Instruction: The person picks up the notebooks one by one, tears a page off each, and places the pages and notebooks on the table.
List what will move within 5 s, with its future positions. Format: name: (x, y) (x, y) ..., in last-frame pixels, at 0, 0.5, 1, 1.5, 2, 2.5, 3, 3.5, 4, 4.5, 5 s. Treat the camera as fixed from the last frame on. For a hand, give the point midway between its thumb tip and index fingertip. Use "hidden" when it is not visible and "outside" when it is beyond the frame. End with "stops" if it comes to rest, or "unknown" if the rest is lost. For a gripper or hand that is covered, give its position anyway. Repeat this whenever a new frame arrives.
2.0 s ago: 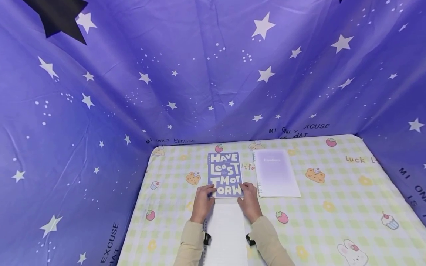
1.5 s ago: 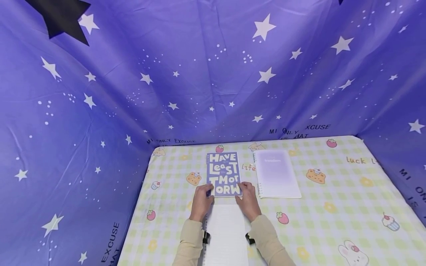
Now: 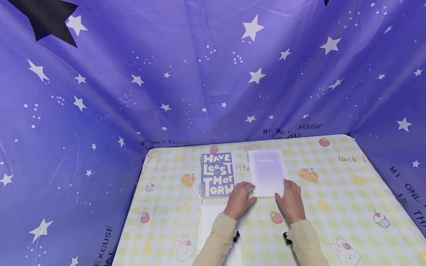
pale lilac spiral notebook: (269, 173) (269, 172) (268, 173) (269, 172) (269, 171) (267, 171) (266, 173) (263, 174) (258, 173) (254, 173) (252, 174)
left hand: (261, 193) (271, 192) (271, 190) (270, 189) (269, 189) (267, 186) (262, 180) (251, 169) (238, 173) (227, 182) (230, 190)
right hand: (288, 188) (291, 189) (291, 188) (293, 186) (293, 181) (289, 176) (265, 181) (255, 185) (250, 192) (250, 197) (249, 199)

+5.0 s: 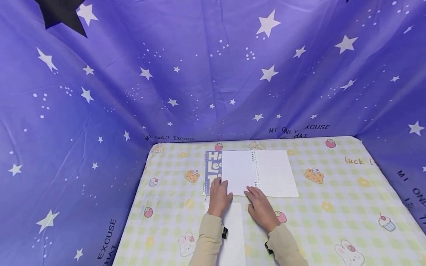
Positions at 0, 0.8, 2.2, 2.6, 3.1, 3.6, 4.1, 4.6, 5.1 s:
left hand: (235, 188) (257, 188) (269, 196) unknown
right hand: (254, 198) (271, 180) (283, 156) (283, 156) (288, 156) (285, 160) (280, 167) (275, 173) (275, 175)

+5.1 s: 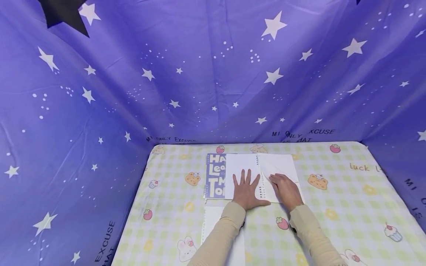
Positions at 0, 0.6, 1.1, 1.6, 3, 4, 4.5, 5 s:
white notebook page: (276, 177) (275, 177) (274, 177) (273, 180) (283, 195) (280, 210) (279, 216) (284, 225)
right hand: (278, 180) (275, 182) (276, 188) (279, 190) (309, 205) (303, 224) (308, 227) (312, 225)

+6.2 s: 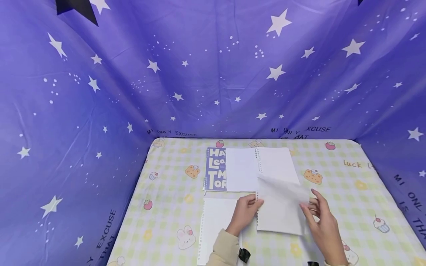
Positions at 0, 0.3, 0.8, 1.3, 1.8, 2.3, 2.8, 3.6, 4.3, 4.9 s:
white notebook page: (282, 205) (283, 213) (285, 224) (283, 226) (281, 226) (293, 218) stops
left hand: (270, 201) (271, 213) (270, 221) (268, 221) (265, 220) (255, 204) (243, 189) (234, 183) (235, 182) (237, 178)
right hand: (314, 198) (309, 204) (308, 215) (306, 219) (307, 218) (300, 207) (284, 192) (265, 186) (265, 186) (257, 185)

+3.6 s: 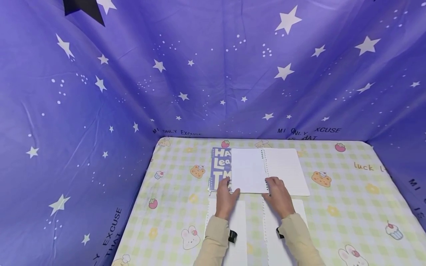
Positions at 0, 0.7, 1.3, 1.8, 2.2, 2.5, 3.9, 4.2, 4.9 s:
pale lilac spiral notebook: (267, 171) (267, 171) (268, 171) (272, 170) (276, 171) (280, 171) (285, 167) (287, 167) (287, 170)
left hand: (239, 184) (240, 183) (242, 179) (250, 174) (258, 171) (263, 168) (282, 185) (283, 187) (283, 191)
right hand: (271, 187) (271, 187) (263, 186) (259, 182) (260, 177) (266, 174) (303, 176) (309, 180) (312, 190)

